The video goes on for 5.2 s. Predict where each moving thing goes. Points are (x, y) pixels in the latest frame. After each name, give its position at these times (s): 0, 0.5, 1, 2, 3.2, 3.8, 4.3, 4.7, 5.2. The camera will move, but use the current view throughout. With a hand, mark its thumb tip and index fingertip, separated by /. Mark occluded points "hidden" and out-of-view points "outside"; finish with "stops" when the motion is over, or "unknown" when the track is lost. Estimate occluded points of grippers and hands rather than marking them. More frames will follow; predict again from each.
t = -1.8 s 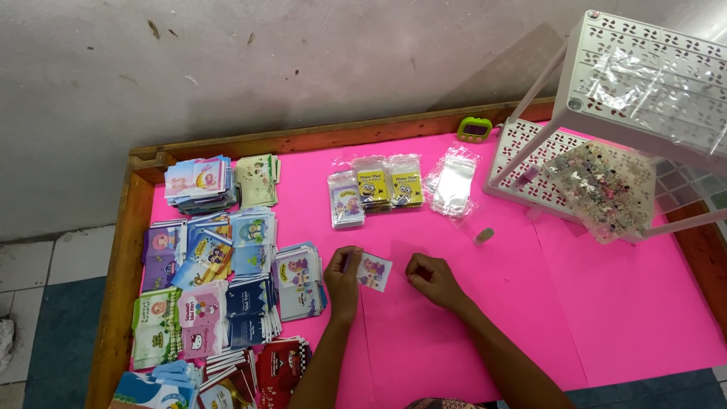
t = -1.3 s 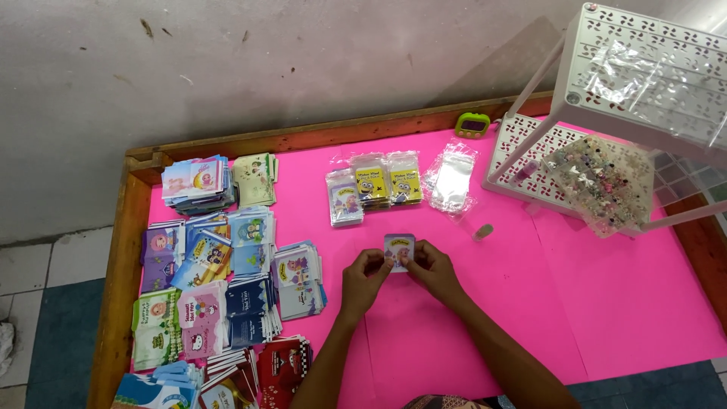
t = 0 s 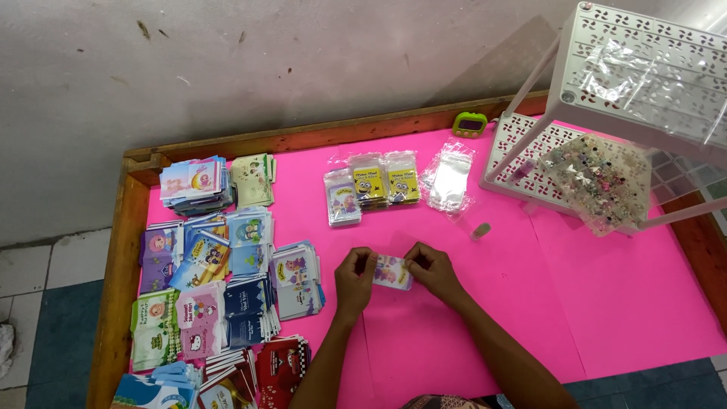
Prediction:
small folded purple cartoon envelope: (392, 273) (408, 283) (413, 286) (404, 282) (403, 262) (394, 276) (394, 271) (384, 260) (390, 254)
clear plastic sleeve: (450, 178) (450, 178) (454, 177) (353, 249) (361, 251) (372, 259) (378, 261) (376, 256) (392, 255)
left hand: (375, 255)/(376, 258) (396, 267)/(395, 262) (401, 270)/(396, 270) (355, 249)/(348, 237) (364, 250)/(358, 240) (374, 256)/(369, 241) (384, 261)/(369, 239) (379, 258)/(364, 238) (376, 256)/(373, 248)
right hand: (408, 266)/(406, 265) (431, 227)/(434, 211) (418, 220)/(439, 201) (392, 287)/(398, 255) (405, 254)/(409, 239) (394, 267)/(406, 246) (396, 265)/(408, 242) (395, 266)/(400, 250) (401, 259)/(408, 243)

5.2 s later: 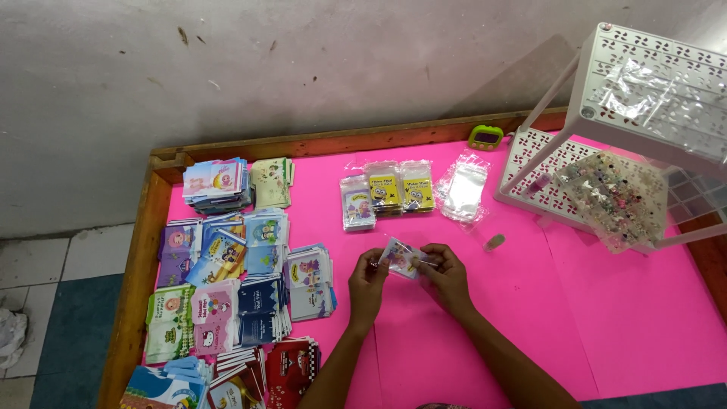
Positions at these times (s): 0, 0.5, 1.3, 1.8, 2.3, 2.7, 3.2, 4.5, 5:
small folded purple cartoon envelope: (402, 259) (407, 255) (404, 251) (408, 259) (404, 287) (395, 288) (394, 253) (363, 205) (359, 198)
clear plastic sleeve: (404, 259) (411, 256) (404, 252) (408, 259) (401, 284) (390, 283) (393, 253) (362, 200) (357, 193)
left hand: (388, 260)/(385, 252) (387, 260)/(388, 254) (399, 271)/(397, 262) (398, 266)/(397, 261) (401, 270)/(402, 264) (388, 265)/(388, 260) (395, 256)/(380, 239) (368, 213)/(354, 208) (372, 222)/(367, 213)
right hand: (413, 264)/(421, 249) (424, 262)/(424, 254) (414, 266)/(408, 261) (418, 262)/(412, 258) (411, 277)/(402, 276) (412, 286)/(411, 288) (411, 264)/(410, 266) (415, 257)/(412, 253) (414, 256)/(413, 252)

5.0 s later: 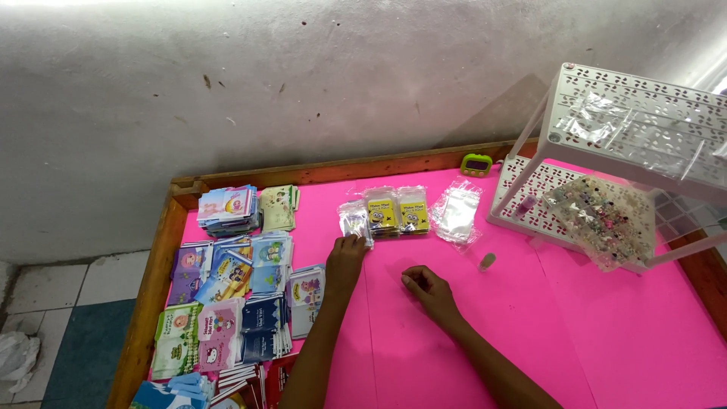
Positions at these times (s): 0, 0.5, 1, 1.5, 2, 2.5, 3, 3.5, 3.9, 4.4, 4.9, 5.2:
unfolded cartoon envelope with white back: (306, 302) (306, 302) (306, 302) (308, 291) (367, 290) (403, 284) (390, 279) (392, 282) (389, 278) (385, 275) (387, 276) (391, 285)
small glue tube: (486, 262) (486, 262) (486, 262) (486, 262) (486, 262) (486, 262) (486, 262) (480, 264) (422, 268) (397, 304) (403, 300) (414, 278)
left hand: (367, 249)/(362, 240) (345, 235)/(344, 232) (333, 293)/(312, 285) (322, 289)/(316, 292) (362, 276)/(357, 279) (387, 294)/(373, 274) (377, 269)/(364, 256) (385, 279)/(384, 277) (388, 287)/(383, 272) (386, 286)/(384, 277) (386, 288)/(385, 277) (388, 293)/(388, 281)
right hand: (403, 280)/(403, 276) (404, 279)/(402, 276) (402, 281)/(402, 278) (402, 280)/(402, 276) (411, 273)/(404, 273) (420, 268)/(418, 277) (415, 277)/(417, 278) (466, 268)/(477, 261) (416, 279)/(429, 264) (393, 308)/(392, 299) (398, 301)/(399, 296) (412, 280)/(413, 271)

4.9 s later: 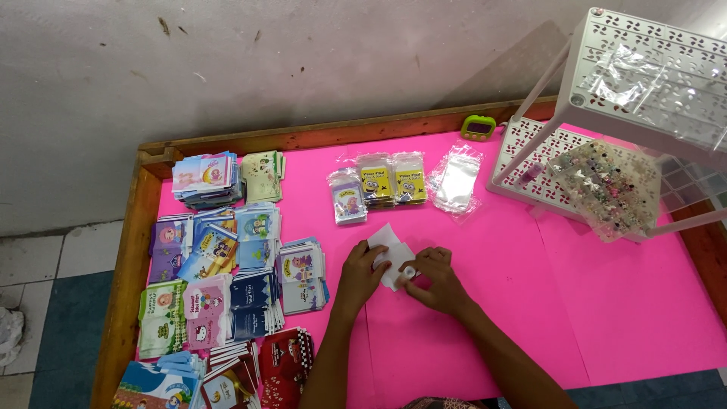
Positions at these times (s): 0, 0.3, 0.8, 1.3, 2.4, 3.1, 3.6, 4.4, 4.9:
small glue tube: (407, 275) (419, 252) (424, 255) (421, 267) (411, 278) (427, 260) (415, 275) (427, 265) (427, 255)
right hand: (402, 276)/(402, 271) (416, 254)/(417, 244) (416, 255)/(421, 249) (414, 271)/(417, 264) (407, 279)/(405, 274) (419, 260)/(422, 253) (409, 278)/(410, 273) (421, 267)/(421, 261) (424, 256)/(426, 248)

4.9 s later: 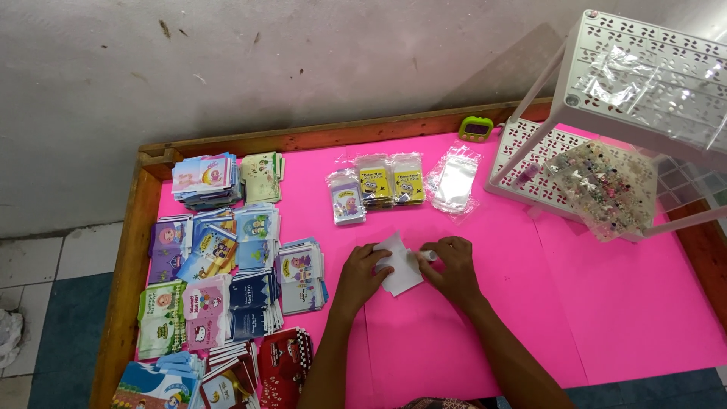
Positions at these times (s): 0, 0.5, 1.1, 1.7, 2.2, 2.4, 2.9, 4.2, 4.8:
small glue tube: (425, 256) (406, 284) (419, 274) (421, 254) (417, 277) (426, 257) (406, 286) (418, 255) (424, 272)
right hand: (422, 257)/(424, 249) (403, 284)/(401, 280) (411, 276)/(412, 271) (418, 255)/(418, 247) (409, 278)/(410, 274) (420, 256)/(423, 250) (402, 285)/(401, 282) (418, 257)/(419, 250) (416, 273)/(420, 269)

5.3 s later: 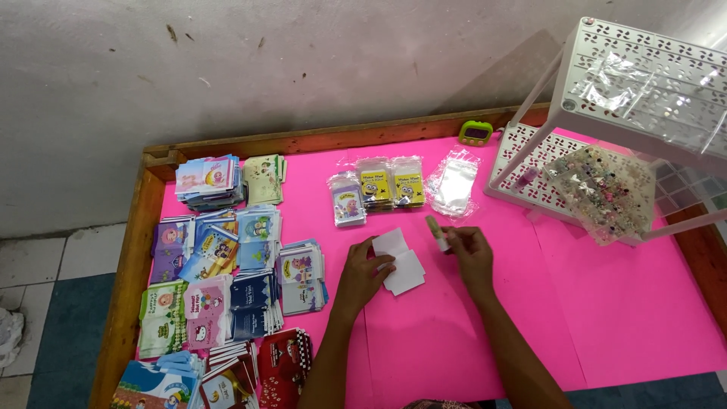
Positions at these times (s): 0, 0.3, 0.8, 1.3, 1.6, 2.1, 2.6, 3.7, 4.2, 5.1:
small glue tube: (437, 233) (412, 228) (412, 225) (441, 238) (473, 218) (486, 229) stops
left hand: (393, 265)/(393, 259) (393, 262)/(391, 257) (393, 262)/(387, 250) (394, 263)/(389, 252) (410, 288)/(403, 266) (401, 289)/(397, 270) (392, 281)/(394, 273) (386, 288)/(393, 274) (386, 290)/(393, 276) (385, 300)/(390, 280)
right hand: (451, 234)/(454, 232) (451, 234)/(452, 227) (407, 249)/(408, 231) (437, 243)/(442, 231) (467, 227)/(476, 219) (476, 233)/(488, 231) (435, 250)/(439, 248) (405, 284)/(405, 279) (396, 288)/(405, 285) (424, 269)/(426, 271)

